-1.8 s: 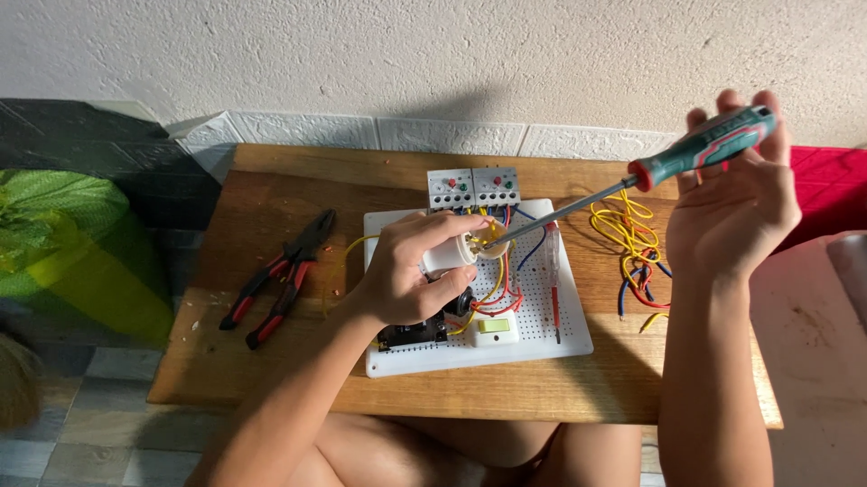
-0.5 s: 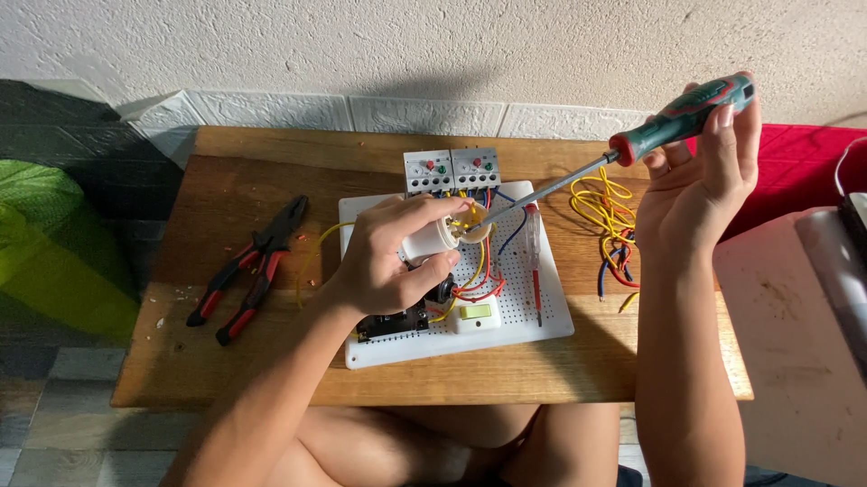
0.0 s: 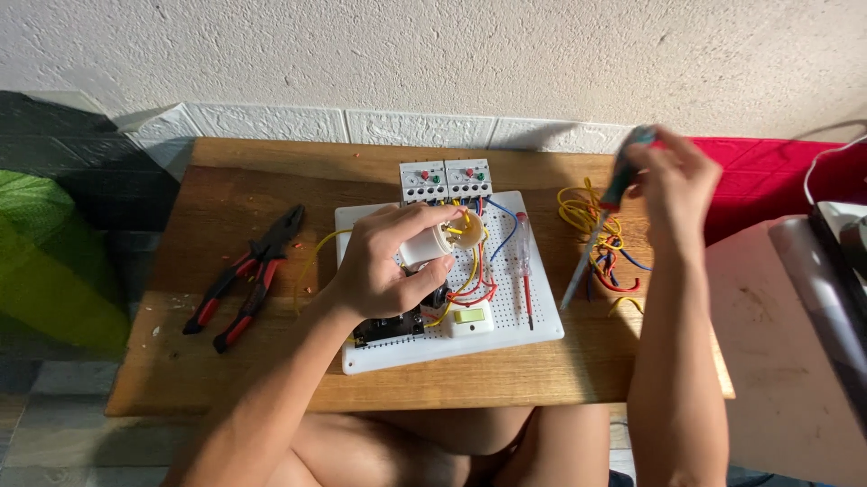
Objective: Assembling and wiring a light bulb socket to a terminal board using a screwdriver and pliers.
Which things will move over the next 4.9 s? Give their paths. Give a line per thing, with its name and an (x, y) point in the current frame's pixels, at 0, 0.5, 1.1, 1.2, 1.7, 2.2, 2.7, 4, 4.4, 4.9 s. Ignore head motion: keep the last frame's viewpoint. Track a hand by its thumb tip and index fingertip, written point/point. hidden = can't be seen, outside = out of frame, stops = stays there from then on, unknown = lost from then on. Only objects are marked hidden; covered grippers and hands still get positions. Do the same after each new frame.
green and red screwdriver: (610, 203) (576, 217) stops
white light bulb socket: (427, 245) (425, 246) (428, 245) (428, 244) (423, 240) (428, 243) (431, 235) (436, 230) (440, 234) (443, 239)
round cream socket cap: (467, 230) (466, 231) (466, 232) (466, 230) (461, 236) (467, 235) (471, 233) (481, 226) (483, 229) (488, 231)
right hand: (632, 148)/(645, 125) (599, 169)/(609, 157) (473, 233)/(467, 211) (476, 226)/(467, 203) (470, 236)/(461, 236) (483, 227)/(475, 235) (476, 234)/(473, 237) (472, 242)/(471, 243) (474, 242)/(475, 242) (480, 240)/(483, 246)

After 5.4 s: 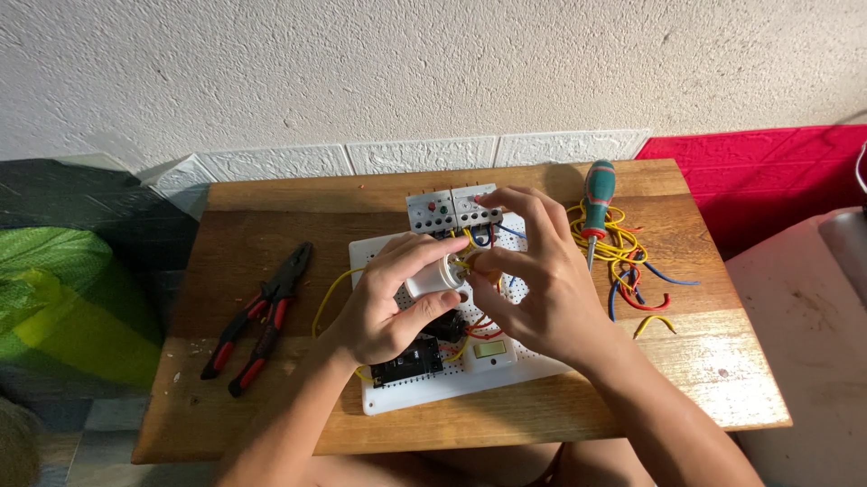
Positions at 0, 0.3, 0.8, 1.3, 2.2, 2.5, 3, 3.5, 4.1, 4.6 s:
green and red screwdriver: (593, 233) (593, 233) (593, 233) (593, 233) (593, 233) (593, 233) (593, 233) (592, 228) (657, 193) (730, 122)
left hand: (456, 295)/(466, 242) (454, 294)/(463, 245) (449, 290)/(456, 238) (448, 286)/(450, 217) (448, 282)/(453, 218) (446, 286)/(454, 223) (457, 295)/(461, 265) (451, 296)/(453, 277) (449, 289)/(448, 268) (449, 289)/(454, 268)
right hand: (469, 270)/(478, 280) (467, 275)/(475, 278) (460, 269)/(465, 271) (460, 268)/(453, 272) (465, 262)/(460, 266) (462, 268)/(461, 270) (494, 264)/(496, 252) (568, 192)/(590, 164) (664, 142)/(720, 94) (845, 18)/(830, 26)

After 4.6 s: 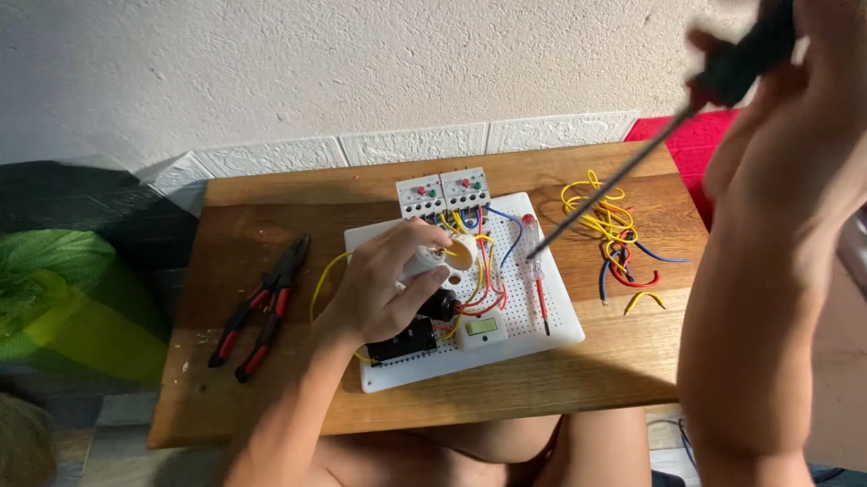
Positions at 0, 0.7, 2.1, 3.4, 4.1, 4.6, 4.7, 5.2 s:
green and red screwdriver: (704, 95) (562, 80) (515, 142) (563, 421) (664, 292) (510, 155) stops
left hand: (443, 269)/(448, 249) (439, 266)/(439, 249) (439, 265)/(441, 242) (443, 269)/(444, 249) (449, 275)/(438, 257) (444, 268)/(433, 259) (445, 266)/(434, 257) (452, 261)/(440, 254)
right hand: outside outside outside (483, 467)/(478, 459) (686, 280)/(831, 170) (537, 85)/outside (528, 93)/outside (531, 99)/outside

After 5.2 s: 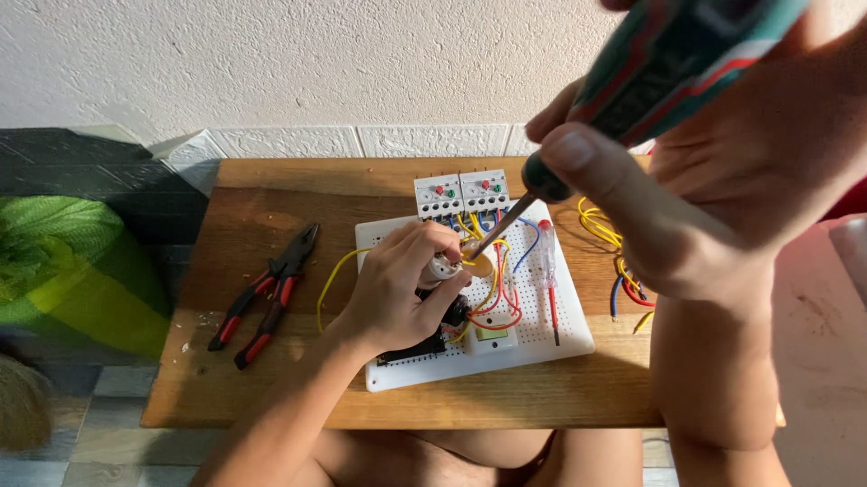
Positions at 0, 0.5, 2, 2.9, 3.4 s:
green and red screwdriver: (550, 176) (546, 187) (566, 150) (562, 163) (561, 170)
right hand: (576, 119)/outside (549, 155)/(703, 21) (714, 42)/outside (662, 52)/outside (698, 70)/outside

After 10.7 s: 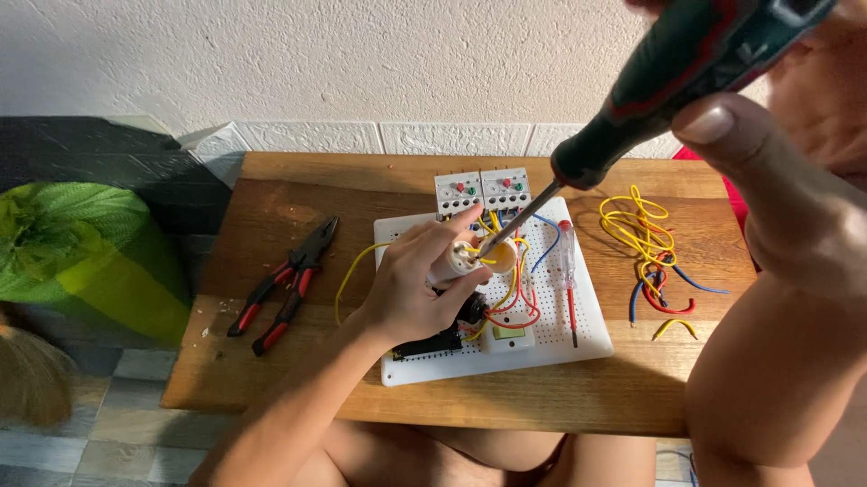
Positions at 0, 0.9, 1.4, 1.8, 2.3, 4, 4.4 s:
green and red screwdriver: (580, 162) (587, 159) (590, 139) (592, 161) (599, 178) (630, 138) (756, 161)
left hand: (490, 273)/(476, 211) (486, 270)/(470, 204) (488, 269)/(469, 204) (487, 267)/(465, 197) (488, 270)/(475, 196) (494, 272)/(466, 203) (495, 273)/(475, 207)
right hand: (697, 105)/outside (709, 74)/outside (701, 46)/outside (658, 56)/(706, 72) (707, 112)/(712, 20) (779, 4)/(774, 94) (763, 62)/(778, 107)

